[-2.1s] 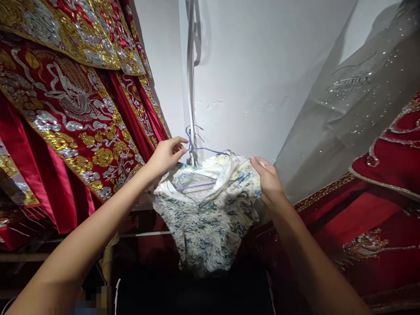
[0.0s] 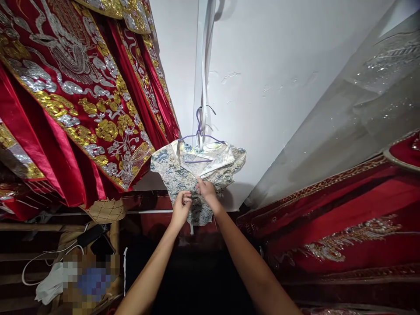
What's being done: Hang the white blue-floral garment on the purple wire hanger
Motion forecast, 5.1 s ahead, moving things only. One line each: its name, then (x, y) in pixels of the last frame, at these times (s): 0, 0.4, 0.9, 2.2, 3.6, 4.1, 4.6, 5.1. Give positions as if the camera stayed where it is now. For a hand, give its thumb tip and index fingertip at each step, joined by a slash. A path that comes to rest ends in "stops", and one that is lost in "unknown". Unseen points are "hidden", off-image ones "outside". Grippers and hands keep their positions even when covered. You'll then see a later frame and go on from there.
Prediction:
white blue-floral garment: (198, 178) (198, 179) (201, 184) (195, 184) (192, 208) (207, 199) (215, 201) (218, 191)
purple wire hanger: (199, 144) (199, 144) (199, 144) (199, 144) (199, 144) (221, 156) (204, 147) (200, 132)
left hand: (192, 202)/(191, 196) (191, 204)/(192, 196) (201, 201)/(201, 200) (183, 152)/(185, 151) (169, 209)/(160, 211) (181, 170)/(181, 169) (167, 150)/(171, 148) (188, 134)/(184, 124)
right hand: (199, 181)/(197, 192) (200, 188)/(199, 196) (200, 195)/(202, 205) (204, 170)/(204, 181) (212, 169)/(205, 157) (231, 186)/(224, 181) (255, 163)/(253, 167) (222, 140)/(213, 148)

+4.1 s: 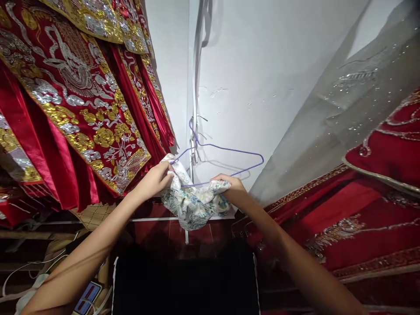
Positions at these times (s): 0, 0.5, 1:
white blue-floral garment: (196, 201) (203, 203) (205, 193)
purple wire hanger: (207, 160) (192, 153) (188, 139)
left hand: (172, 174)/(172, 173) (159, 155)/(163, 153) (178, 140)/(175, 131)
right hand: (219, 189)/(212, 185) (239, 168)/(238, 171) (207, 146)/(201, 153)

